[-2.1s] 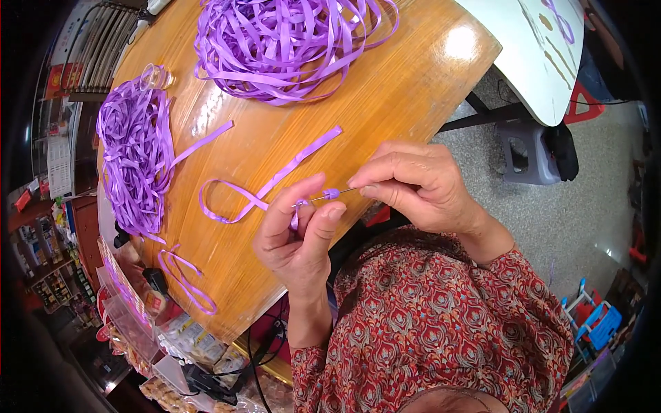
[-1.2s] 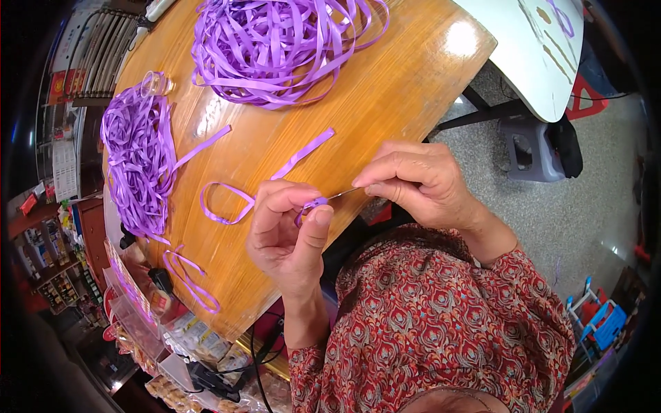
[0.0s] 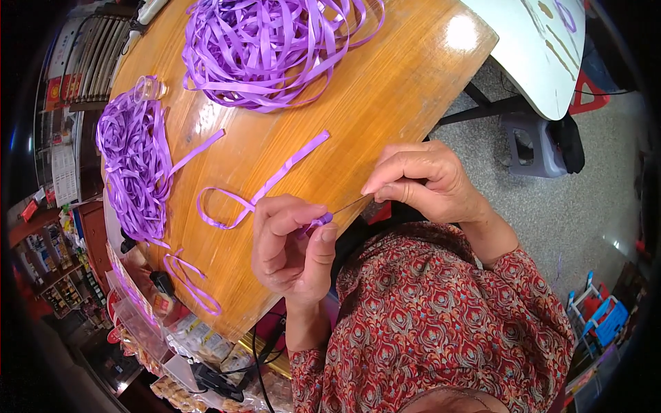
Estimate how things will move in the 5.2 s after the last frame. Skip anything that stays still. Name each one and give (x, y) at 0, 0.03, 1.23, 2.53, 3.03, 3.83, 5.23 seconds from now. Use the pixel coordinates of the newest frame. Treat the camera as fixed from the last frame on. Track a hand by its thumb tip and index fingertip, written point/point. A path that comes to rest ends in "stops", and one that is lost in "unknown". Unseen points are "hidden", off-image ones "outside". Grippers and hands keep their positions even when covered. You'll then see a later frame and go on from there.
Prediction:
thin metal needle: (349, 203) (349, 203) (351, 192) (354, 193) (355, 195) (356, 192) (367, 197)
left hand: (335, 221)/(317, 210) (334, 221)/(317, 210) (325, 204)/(317, 191) (318, 208)/(317, 202) (308, 201)/(322, 208) (331, 211)/(305, 182) (352, 218)/(332, 190)
right hand: (378, 195)/(373, 191) (378, 195)/(373, 191) (384, 184)/(379, 176) (401, 184)/(385, 173) (408, 191)/(389, 176) (408, 183)/(391, 171) (424, 189)/(400, 173)

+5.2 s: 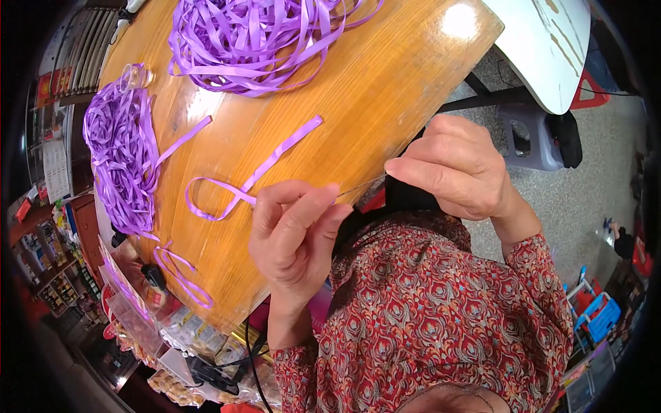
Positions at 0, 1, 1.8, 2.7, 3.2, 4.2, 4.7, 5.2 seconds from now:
thin metal needle: (362, 186) (364, 191) (373, 204) (372, 208) (368, 198) (366, 215) (362, 200) (368, 221)
small purple bead: hidden (330, 207) (338, 218) (337, 230) (335, 231) (333, 232) (331, 214) (340, 235)
left hand: (346, 208)/(325, 179) (350, 210)/(328, 177) (351, 213)/(339, 214) (329, 224)/(341, 229) (341, 216)/(335, 206) (312, 217)/(336, 236) (347, 221)/(324, 196) (348, 250)/(345, 239)
right hand: (423, 179)/(399, 161) (424, 191)/(400, 167) (427, 199)/(407, 182) (425, 194)/(405, 181) (425, 194)/(401, 175) (426, 207)/(400, 190) (427, 197)/(399, 177) (422, 210)/(405, 195)

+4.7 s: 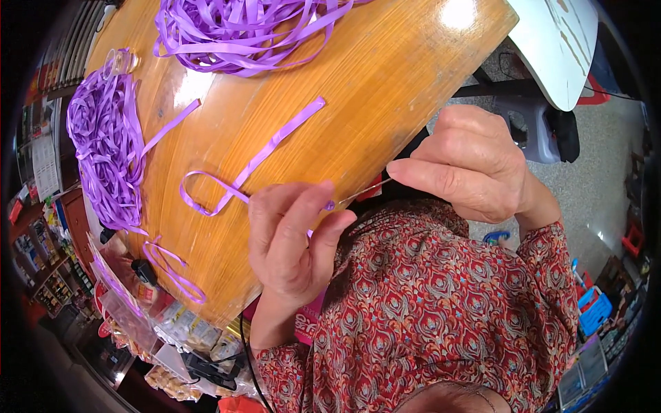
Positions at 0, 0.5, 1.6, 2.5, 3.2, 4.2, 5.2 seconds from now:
purple ribbon strip: (232, 190) (231, 193) (231, 193) (231, 195) (231, 194) (236, 189) (249, 178)
thin metal needle: (365, 190) (370, 212) (351, 190) (342, 193) (341, 211) (343, 227) (344, 224)
small purple bead: (329, 205) (339, 228) (316, 209) (310, 211) (318, 223) (320, 245) (321, 239)
left hand: (346, 212)/(322, 186) (348, 244)/(344, 231) (313, 218)/(302, 203) (315, 215)/(308, 198) (334, 229)/(313, 201) (331, 246)/(329, 246) (346, 240)/(321, 206)
right hand: (434, 187)/(406, 165) (427, 200)/(412, 185) (401, 174)/(386, 163) (398, 174)/(370, 168) (379, 190)/(352, 182) (386, 207)/(357, 202) (407, 211)/(364, 195)

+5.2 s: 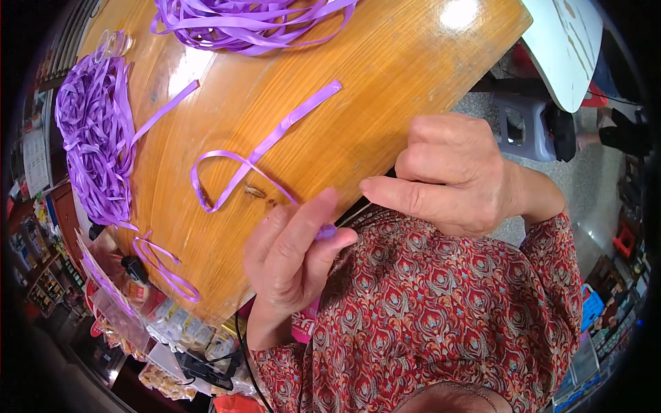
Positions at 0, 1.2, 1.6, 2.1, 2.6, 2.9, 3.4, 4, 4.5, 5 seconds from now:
thin metal needle: (354, 215) (364, 231) (363, 238) (356, 221) (352, 210) (350, 210) (344, 204) (333, 200) (329, 206) (333, 205)
small purple bead: (328, 231) (345, 243) (342, 249) (334, 239) (335, 225) (328, 224) (319, 222) (305, 212) (314, 214) (320, 215)
left hand: (354, 233)/(330, 194) (355, 247)/(339, 236) (356, 261)/(341, 252) (350, 239)/(334, 215) (350, 235)/(333, 206) (343, 230)/(326, 210) (333, 225)/(320, 209) (317, 222)/(303, 201) (326, 220)/(308, 207) (332, 226)/(313, 203)
right hand: (420, 202)/(379, 184) (413, 215)/(387, 206) (415, 219)/(389, 211) (412, 203)/(380, 191) (416, 200)/(374, 182) (403, 202)/(368, 186) (378, 194)/(355, 187) (369, 193)/(347, 188) (363, 203)/(319, 187) (356, 204)/(318, 199)

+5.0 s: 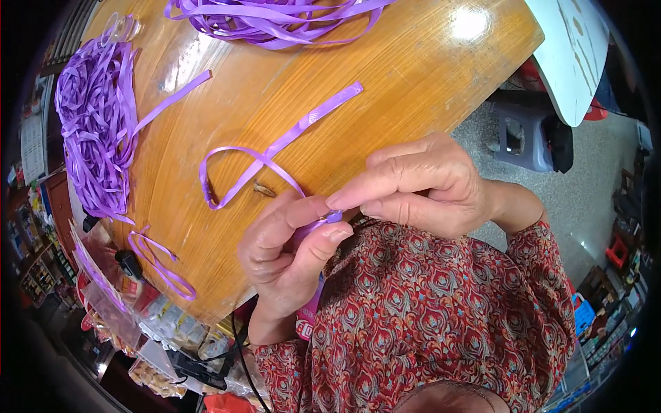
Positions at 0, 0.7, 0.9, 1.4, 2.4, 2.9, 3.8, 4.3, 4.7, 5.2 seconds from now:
thin metal needle: (351, 209) (346, 217) (342, 209) (340, 200) (344, 221) (342, 211) (328, 215) (331, 216) (339, 212) (333, 221)
small purple bead: (335, 217) (331, 224) (326, 214) (321, 207) (335, 225) (324, 217) (310, 220) (312, 224) (316, 220) (297, 227)
left hand: (346, 228)/(329, 205) (312, 223)/(341, 217) (311, 230)/(318, 202) (322, 219)/(308, 196) (323, 230)/(339, 218) (327, 226)/(316, 205) (321, 229)/(304, 211) (324, 223)/(306, 207) (324, 229)/(316, 206) (293, 233)/(289, 210)
right hand: (372, 208)/(338, 202) (372, 215)/(340, 214) (370, 210)/(336, 205) (363, 200)/(326, 193) (360, 222)/(340, 215) (360, 216)/(329, 193) (358, 213)/(337, 198) (357, 220)/(336, 204) (365, 223)/(344, 220) (368, 236)/(343, 228)

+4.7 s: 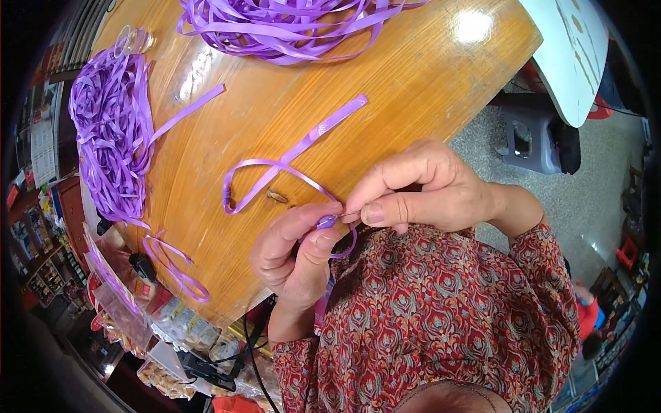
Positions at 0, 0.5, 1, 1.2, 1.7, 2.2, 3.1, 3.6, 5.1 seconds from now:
thin metal needle: (349, 214) (343, 222) (351, 207) (349, 206) (346, 208) (343, 210) (346, 214) (356, 207) (352, 195)
small purple bead: (327, 221) (310, 228) (318, 217) (318, 216) (324, 218) (314, 214) (318, 224) (326, 215) (330, 205)
left hand: (335, 230)/(328, 208) (306, 233)/(303, 212) (310, 222)/(326, 198) (311, 222)/(322, 197) (310, 229)/(324, 204) (327, 208)/(307, 190) (316, 233)/(335, 215) (332, 216)/(330, 205) (318, 209)/(339, 199)
right hand: (373, 224)/(353, 221) (375, 236)/(352, 228) (372, 208)/(348, 191) (374, 208)/(338, 187) (375, 215)/(331, 206) (369, 210)/(329, 200) (370, 219)/(337, 206) (383, 208)/(358, 199) (396, 188)/(366, 176)

